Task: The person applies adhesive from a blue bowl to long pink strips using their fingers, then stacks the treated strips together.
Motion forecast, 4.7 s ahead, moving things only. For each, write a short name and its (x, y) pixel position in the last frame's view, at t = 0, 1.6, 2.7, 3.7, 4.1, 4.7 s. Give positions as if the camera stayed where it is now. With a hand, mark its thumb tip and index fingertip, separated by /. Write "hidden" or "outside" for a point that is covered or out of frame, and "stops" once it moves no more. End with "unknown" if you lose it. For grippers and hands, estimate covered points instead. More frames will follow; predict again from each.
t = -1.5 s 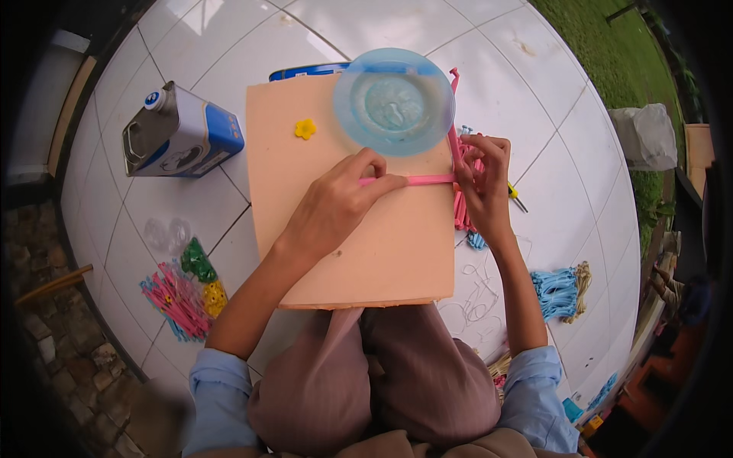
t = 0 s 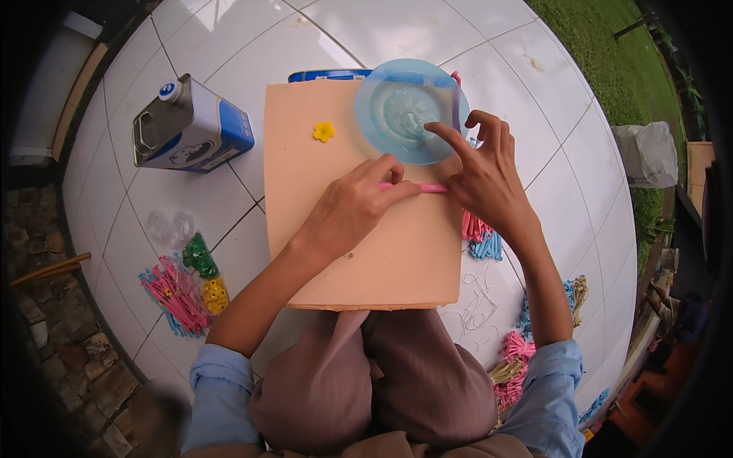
pink rubber sandal strap: (435, 188) (565, 271) (231, 188) (231, 198) stops
pink rubber sandal strap: hidden hidden hidden hidden (550, 217) (584, 238)
left hand: (393, 200)/(413, 187) (189, 337)/(129, 324) (217, 182)/(201, 174) (458, 211)/(472, 197) (514, 200)/(533, 194) (579, 260)/(560, 237)
right hand: (454, 174)/(432, 131) (592, 416)/(695, 185) (228, 205)/(253, 170) (475, 217)/(489, 198) (575, 236)/(601, 218) (638, 252)/(645, 231)

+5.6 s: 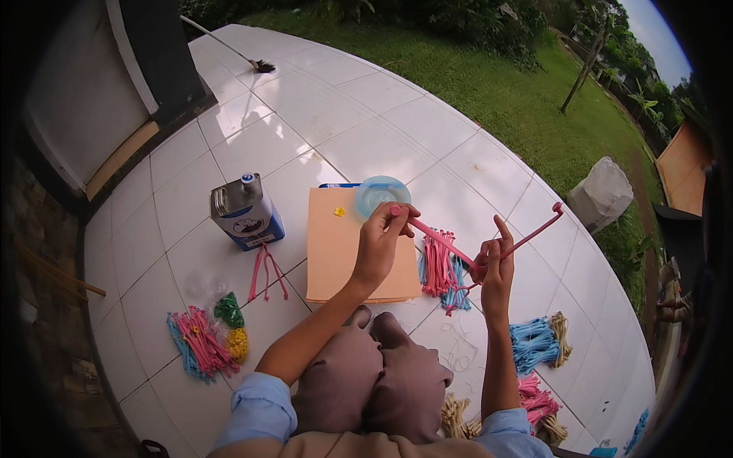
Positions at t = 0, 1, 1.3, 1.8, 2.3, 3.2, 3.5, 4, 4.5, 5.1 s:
pink rubber sandal strap: (472, 263) (412, 241) (414, 238) (413, 239) (412, 241) (407, 240) (406, 241) (402, 243) (411, 241) (448, 197)
left hand: (402, 208)/(413, 213) (350, 251)/(371, 244) (351, 251)/(372, 242) (350, 253)/(372, 244) (353, 250)/(378, 244) (357, 251)/(381, 243) (355, 254)/(379, 244) (356, 253)/(381, 243) (355, 254)/(379, 244) (376, 232)/(400, 242)
right hand: (496, 239)/(496, 219) (416, 219)/(415, 205) (415, 217)/(415, 203) (416, 217)/(418, 203) (414, 225)/(430, 208) (417, 239)/(396, 214) (416, 237)/(397, 212) (421, 246)/(404, 240) (419, 242)/(415, 227) (451, 188)/(472, 139)

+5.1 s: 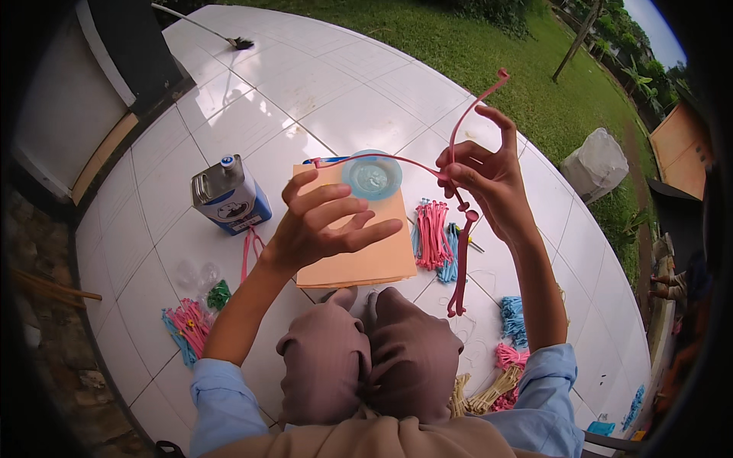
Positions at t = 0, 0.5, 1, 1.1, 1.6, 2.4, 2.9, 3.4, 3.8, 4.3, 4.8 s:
pink rubber sandal strap: (447, 177) (399, 154) (471, 262) (485, 269) (496, 245) (411, 218) (430, 205) (426, 203) (411, 212) (402, 206) (402, 207)
left hand: (367, 216)/(394, 230) (399, 147)/(382, 150) (399, 177)/(434, 188) (413, 171)/(449, 187) (375, 184)/(397, 186) (347, 218)/(350, 215) (351, 240)/(359, 221) (423, 231)/(421, 206) (380, 221)/(384, 217) (362, 222)/(368, 213) (360, 223)/(369, 213)
right hand: (450, 168)/(472, 112) (405, 189)/(410, 132) (510, 203)/(480, 170) (530, 200)/(501, 163) (531, 184)/(507, 168) (431, 202)/(417, 204) (434, 191)/(430, 195) (431, 209)/(425, 189) (422, 227)/(407, 192) (406, 218)/(407, 189) (408, 220)/(411, 194)

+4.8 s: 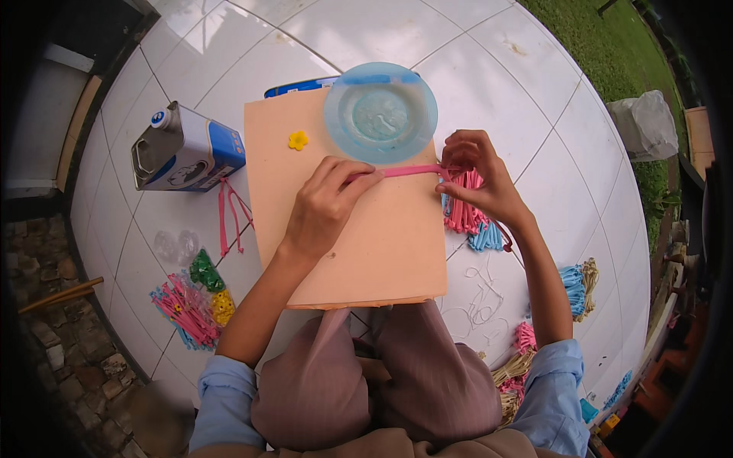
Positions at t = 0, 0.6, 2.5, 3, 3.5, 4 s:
pink rubber sandal strap: (433, 169) (418, 170) (127, 300) (241, 216) stops
left hand: (359, 190)/(375, 175) (360, 190)/(376, 174) (195, 382)/(119, 237) (247, 228)/(234, 216) (255, 217)/(241, 174) (474, 208)/(477, 188)
right hand: (439, 187)/(447, 141) (435, 199)/(426, 167) (75, 303)/(31, 216) (245, 235)/(253, 211) (255, 183)/(278, 116) (471, 204)/(488, 194)

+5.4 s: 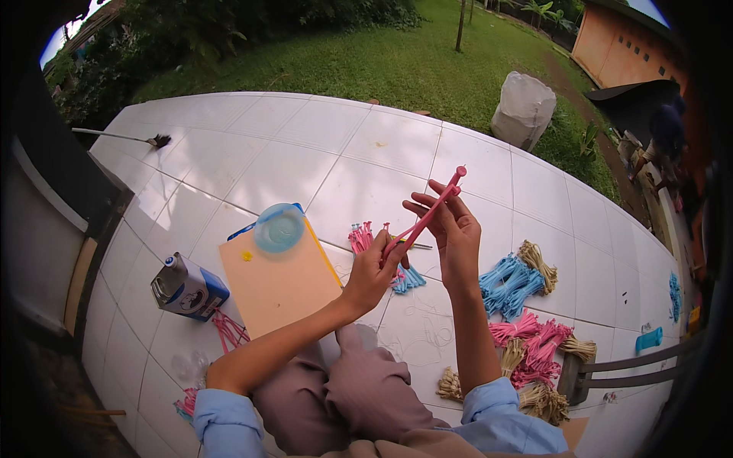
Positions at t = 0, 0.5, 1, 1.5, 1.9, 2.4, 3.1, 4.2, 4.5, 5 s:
pink rubber sandal strap: (417, 227) (387, 270) (356, 238) (330, 247) (316, 247) (321, 246) (315, 247) (313, 250) (318, 249) (345, 246)
left hand: (405, 245)/(398, 248) (341, 209)/(352, 214) (323, 242)/(321, 208) (298, 269)/(295, 264) (288, 277)/(289, 264) (288, 278)/(289, 262) (289, 276)/(291, 261) (286, 273)/(291, 259) (289, 273)/(291, 261) (294, 265)/(297, 256)
right hand: (442, 196)/(431, 183) (412, 234)/(406, 210) (352, 242)/(341, 213) (346, 257)/(319, 235) (325, 252)/(313, 227) (332, 272)/(328, 235) (331, 250)/(296, 230) (331, 254)/(309, 253) (332, 251)/(316, 238) (356, 250)/(356, 218)

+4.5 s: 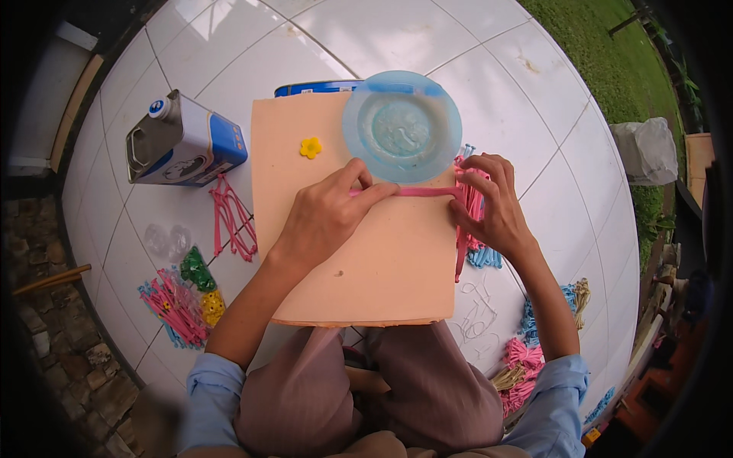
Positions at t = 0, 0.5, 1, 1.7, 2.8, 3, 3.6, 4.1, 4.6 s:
pink rubber sandal strap: (444, 192) (529, 273) outside (617, 390) (462, 213) (458, 204) (452, 201) (447, 201) (443, 200)
left hand: (374, 205)/(388, 188) (423, 247)/(441, 237) (479, 437)/outside unknown
right hand: (455, 201)/(454, 178) (531, 281)/(567, 235) unknown

